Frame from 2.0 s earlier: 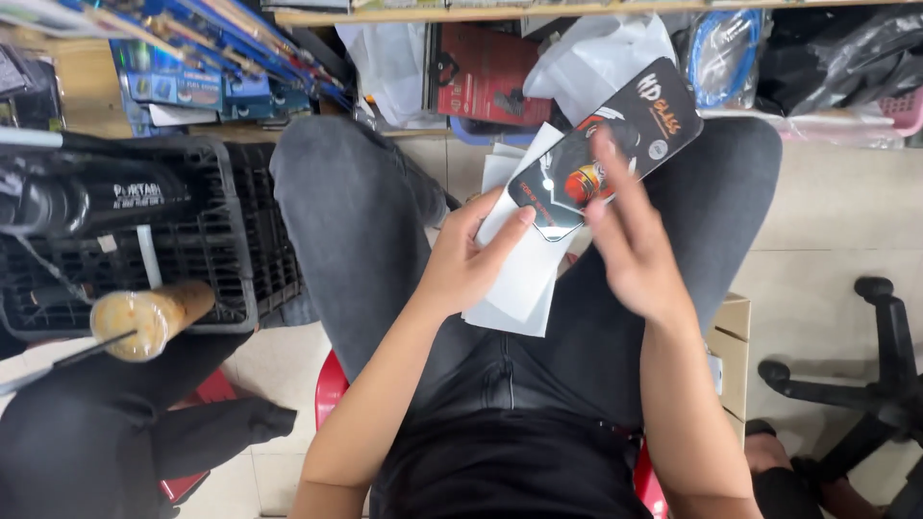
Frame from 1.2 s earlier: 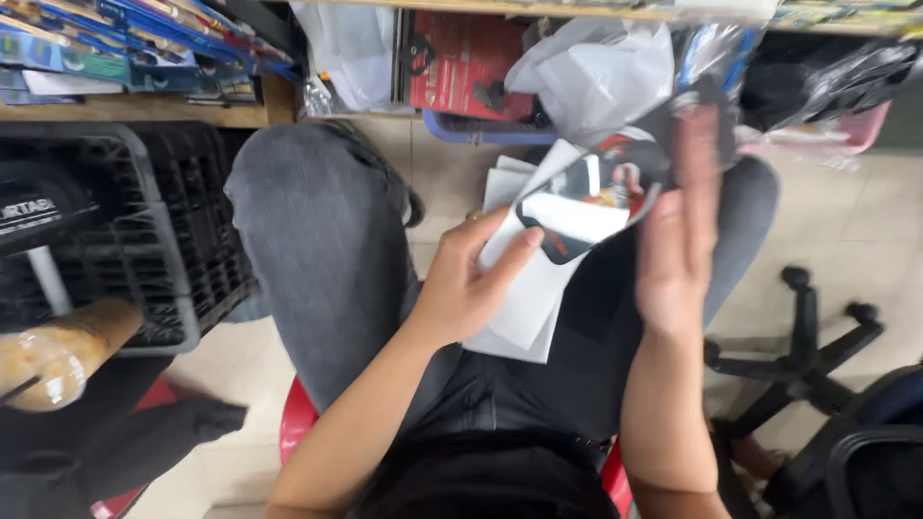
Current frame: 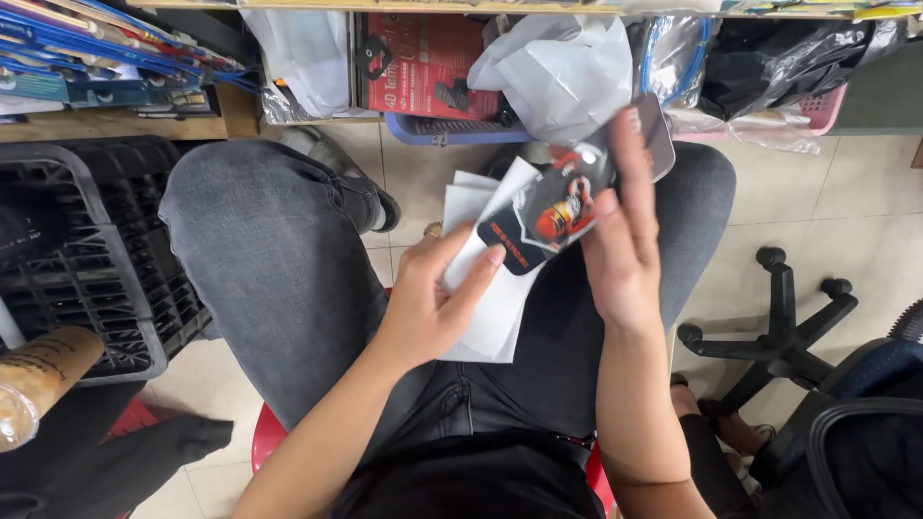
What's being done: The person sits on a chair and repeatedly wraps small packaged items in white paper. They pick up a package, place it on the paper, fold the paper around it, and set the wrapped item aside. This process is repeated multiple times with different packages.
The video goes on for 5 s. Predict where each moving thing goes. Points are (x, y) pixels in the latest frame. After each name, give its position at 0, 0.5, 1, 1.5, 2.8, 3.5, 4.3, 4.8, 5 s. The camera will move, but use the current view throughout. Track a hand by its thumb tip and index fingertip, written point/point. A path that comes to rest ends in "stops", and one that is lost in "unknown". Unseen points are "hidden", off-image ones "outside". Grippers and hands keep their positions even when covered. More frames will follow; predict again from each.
HD Glass screen protector: (577, 187) (555, 162) (530, 145) (544, 157) (582, 194) (617, 230) (607, 217) (622, 225) (609, 216)
white paper sleeve: (490, 288) (474, 291) (467, 278) (466, 272) (487, 280) (486, 332) (489, 331) (487, 329) (491, 320)
stack of white sleeves: (470, 231) (442, 227) (452, 299) (450, 287) (465, 233) (458, 397) (458, 398) (461, 397) (469, 383)
left hand: (506, 252)/(514, 257) (470, 243)/(478, 256) (465, 223)/(473, 233) (466, 233)/(472, 248) (490, 262)/(478, 279) (514, 280)/(519, 295) (512, 278)/(530, 285) (509, 278)/(531, 282) (509, 271)/(529, 275)
right hand: (609, 195)/(623, 122) (506, 276)/(480, 228) (527, 238)/(520, 180) (607, 201)/(638, 125) (602, 195)/(718, 122) (619, 309)/(587, 190) (601, 272)/(667, 127) (612, 277)/(596, 185) (691, 221)/(682, 116)

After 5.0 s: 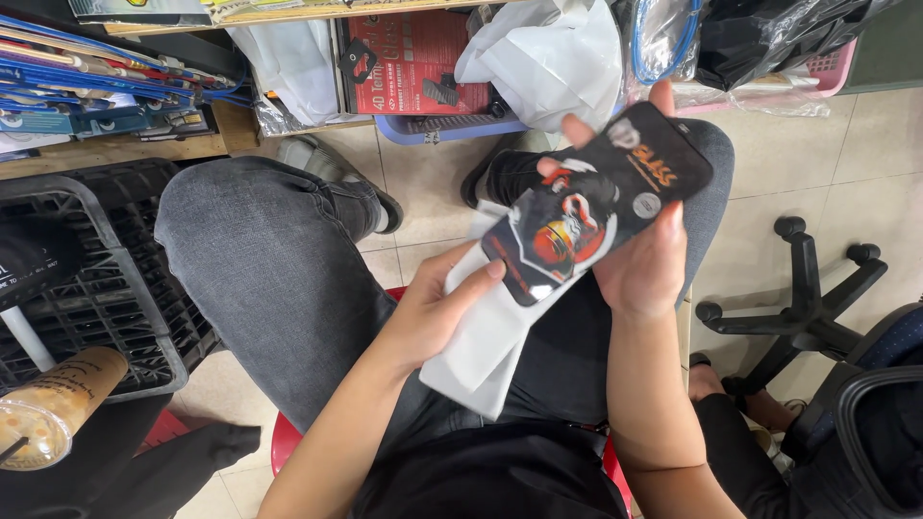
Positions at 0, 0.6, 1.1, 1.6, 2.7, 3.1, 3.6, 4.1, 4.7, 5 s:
HD Glass screen protector: (596, 203) (570, 199) (541, 188) (581, 203) (551, 171) (644, 131) (594, 155) (578, 189) (503, 218) hidden
white paper sleeve: (487, 314) (496, 249) (486, 238) (507, 241) (479, 296) (492, 282) (492, 289) (494, 297) (488, 286) (490, 284)
stack of white sleeves: (469, 378) (464, 240) (453, 232) (462, 232) (445, 215) (453, 224) (446, 223) (459, 224) (440, 214) (442, 211)
left hand: (501, 265)/(522, 268) (490, 275)/(477, 277) (479, 261)/(464, 274) (469, 257)/(482, 256) (462, 246)/(481, 246) (477, 256)/(460, 285) (469, 252)/(472, 274) (485, 260)/(469, 283) (468, 243)/(479, 245) (470, 244)/(482, 243)
right hand: (672, 203)/(665, 96) (599, 186)/(662, 100) (527, 237)/(506, 186) (653, 186)/(663, 129) (552, 207)/(550, 187) (628, 174)/(639, 120) (590, 193)/(584, 158) (613, 175)/(668, 106) (508, 236)/(496, 203) (507, 237)/(498, 207)

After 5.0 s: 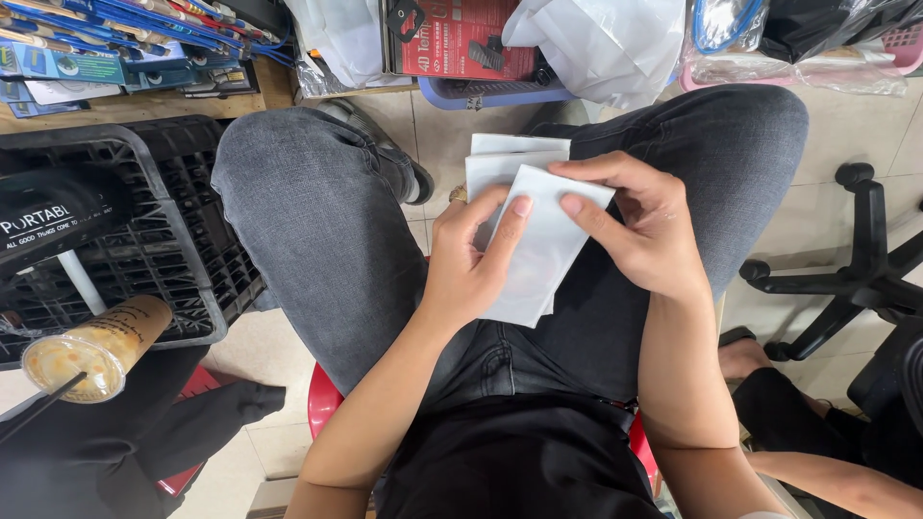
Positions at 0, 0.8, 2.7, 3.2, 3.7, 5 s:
white paper sleeve: hidden (540, 237) (515, 240) (519, 211) (559, 169) (562, 220)
stack of white sleeves: (498, 170) (538, 194) (504, 195) (452, 191) (490, 231) (508, 246)
left hand: (525, 205)/(535, 206) (537, 211)/(555, 211) (508, 213)/(475, 150) (477, 197)/(385, 132) (456, 189)/(494, 158) (537, 233)/(509, 255)

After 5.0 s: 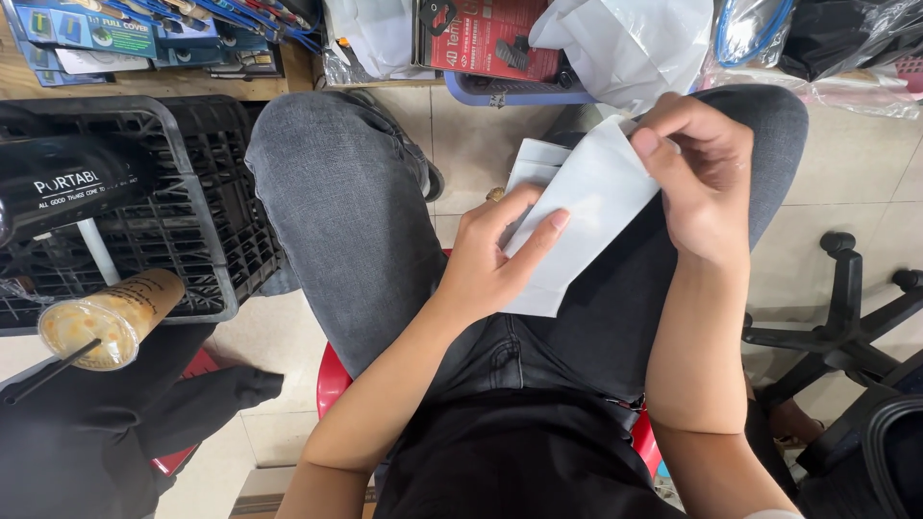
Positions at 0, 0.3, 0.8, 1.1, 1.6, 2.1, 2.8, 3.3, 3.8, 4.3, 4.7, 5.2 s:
black and gold Super Glass screen protector: hidden (673, 126) (826, 133) (863, 168) (861, 195) (863, 199) (679, 151) (633, 120) (575, 78) (597, 102) (625, 126) (616, 115)
white paper sleeve: (584, 209) (589, 206) (605, 231) (603, 227) (599, 222) (599, 221) (583, 192) (554, 226) (527, 215) (535, 230) (552, 245) (546, 237)
stack of white sleeves: (531, 231) (534, 220) (566, 208) (568, 198) (562, 198) (564, 199) (538, 262) (532, 285) (521, 285) (525, 294) stops
left hand: (561, 218)/(530, 240) (559, 218)/(543, 236) (572, 228)/(572, 229) (576, 235)/(567, 238) (576, 233)/(559, 239) (578, 234)/(557, 241) (557, 208)/(573, 204) (543, 201)/(552, 215) (501, 181)/(516, 202) (522, 189)/(524, 213) (543, 206)/(541, 230) (534, 201)/(552, 197)
right hand: (642, 129)/(647, 153) (739, 89)/(724, 118) (871, 91)/(873, 77) (839, 144)/(862, 72) (890, 96)/(858, 160) (881, 108)/(863, 169) (785, 69)/(763, 89) (705, 80)/(762, 12) (584, 195)/(540, 168) (566, 211)/(530, 159) (672, 103)/(702, 10) (636, 125)/(658, 31)

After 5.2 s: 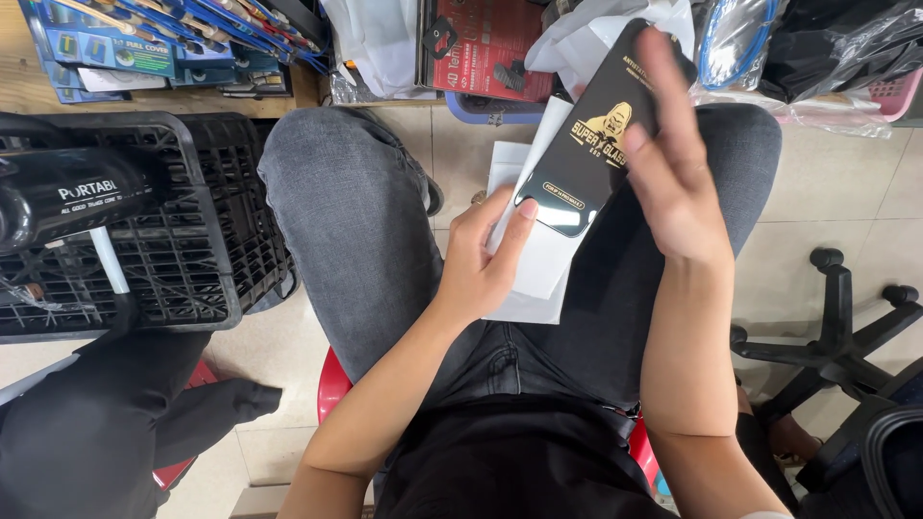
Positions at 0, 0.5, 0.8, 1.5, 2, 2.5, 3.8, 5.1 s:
black and gold Super Glass screen protector: (604, 130) (590, 114) (583, 118) (596, 122) (595, 115) (603, 125) (572, 101) (599, 123)
white paper sleeve: (541, 242) (530, 233) (529, 235) (535, 239) (531, 239) (541, 241) (524, 225) (540, 237)
left hand: (530, 208)/(546, 206) (516, 195)/(532, 193) (513, 194)/(528, 202) (520, 196)/(538, 205) (516, 197)/(539, 190) (532, 203)/(522, 232) (500, 185)/(523, 181) (527, 197)/(539, 212)
right hand: (622, 138)/(640, 55) (575, 195)/(548, 157) (610, 143)/(634, 62) (641, 118)/(682, 28) (563, 211)/(526, 170) (605, 143)/(608, 73) (587, 186)/(557, 148) (577, 180)/(568, 106)

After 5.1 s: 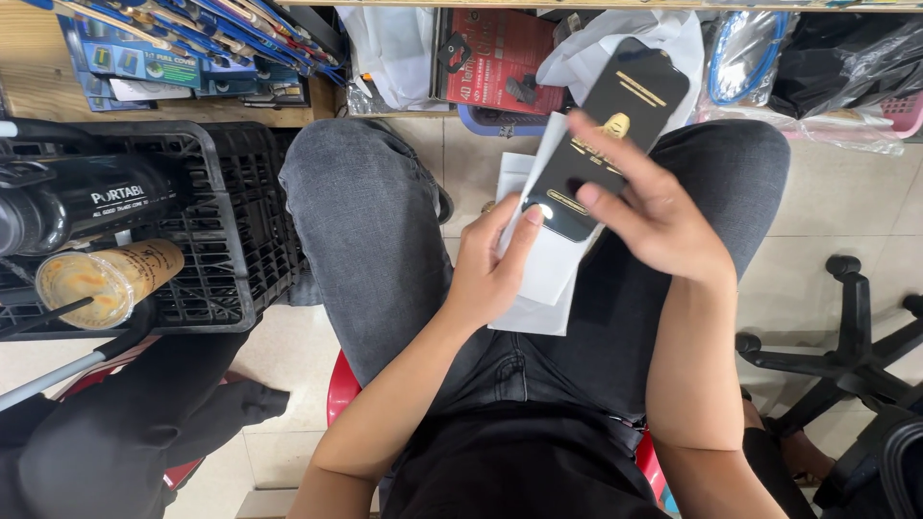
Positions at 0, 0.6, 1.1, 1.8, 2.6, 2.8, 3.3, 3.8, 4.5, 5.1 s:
black and gold Super Glass screen protector: (606, 141) (610, 137) (607, 163) (696, 104) (609, 157) (604, 163) hidden hidden hidden hidden
white paper sleeve: (548, 249) (549, 250) (574, 270) (569, 264) (558, 265) (556, 265) (548, 260) (750, 268) (684, 345) (673, 341)
stack of white sleeves: (526, 308) (527, 307) (519, 249) (524, 219) (523, 191) (522, 190) (511, 178) (558, 247) (602, 316) (580, 355)
left hand: (536, 211)/(547, 225) (538, 212)/(536, 236) (538, 210)/(557, 214) (555, 226)/(542, 248) (547, 217)/(546, 243) (546, 219)/(543, 243) (527, 203)/(535, 223) (550, 229)/(554, 225) (608, 292)/(607, 289) (584, 336)/(599, 324)
right hand: (585, 195)/(576, 125) (648, 137)/(714, 51) (623, 161)/(620, 112) (716, 114)/(749, 60) (622, 153)/(663, 74) (628, 149)/(664, 82) (586, 207)/(576, 191) (840, 262)/(842, 235) (696, 365)/(704, 361) (687, 361)/(698, 358)

